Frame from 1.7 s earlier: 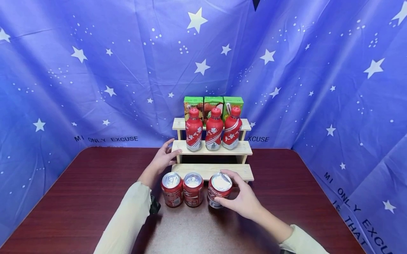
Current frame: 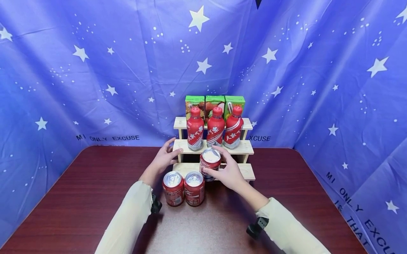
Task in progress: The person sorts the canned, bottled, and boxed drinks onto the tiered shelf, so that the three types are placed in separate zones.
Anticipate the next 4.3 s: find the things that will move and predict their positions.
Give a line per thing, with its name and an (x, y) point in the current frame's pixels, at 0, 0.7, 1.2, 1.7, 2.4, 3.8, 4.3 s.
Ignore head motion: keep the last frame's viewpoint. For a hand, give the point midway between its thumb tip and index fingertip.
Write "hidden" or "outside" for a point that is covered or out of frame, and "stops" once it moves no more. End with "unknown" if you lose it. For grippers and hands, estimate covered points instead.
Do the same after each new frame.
red soda can: (211, 164) (201, 160) (197, 158) stops
right hand: (212, 158) (201, 155) (198, 153) (197, 155) (204, 161) (197, 184) (197, 184)

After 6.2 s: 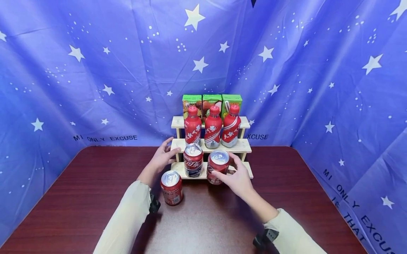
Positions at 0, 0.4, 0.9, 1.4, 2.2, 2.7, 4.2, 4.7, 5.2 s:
red soda can: (218, 168) (220, 162) (218, 160) (215, 159) stops
right hand: (222, 162) (224, 158) (222, 156) (219, 154) (219, 153) (219, 154) (213, 178) (197, 186) (187, 187)

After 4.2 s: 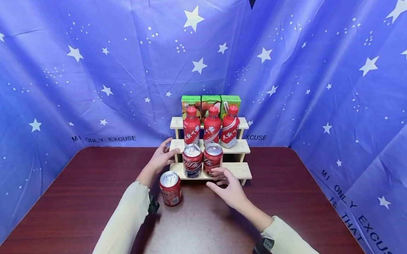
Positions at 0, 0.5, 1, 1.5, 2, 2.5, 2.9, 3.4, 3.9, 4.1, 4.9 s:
red soda can: (170, 188) (170, 188) (170, 188) (170, 188) (170, 188) (169, 188) (170, 188) (173, 191) (177, 194) (180, 195) (192, 195)
right hand: (212, 178) (196, 186) (185, 188) (179, 186) (172, 185) (169, 183) (168, 183) (171, 186) (175, 189) (177, 190) (190, 190)

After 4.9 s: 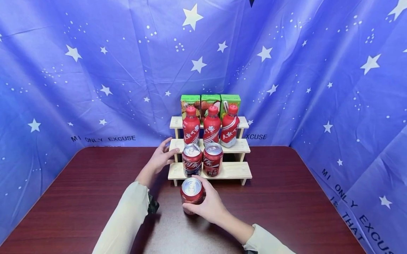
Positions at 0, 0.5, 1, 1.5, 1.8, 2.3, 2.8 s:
red soda can: (192, 195) (201, 193) (213, 189) (226, 180) (233, 172) (239, 163) (237, 159)
right hand: (190, 191) (199, 188) (211, 184) (226, 175) (235, 167) (242, 157) (241, 153)

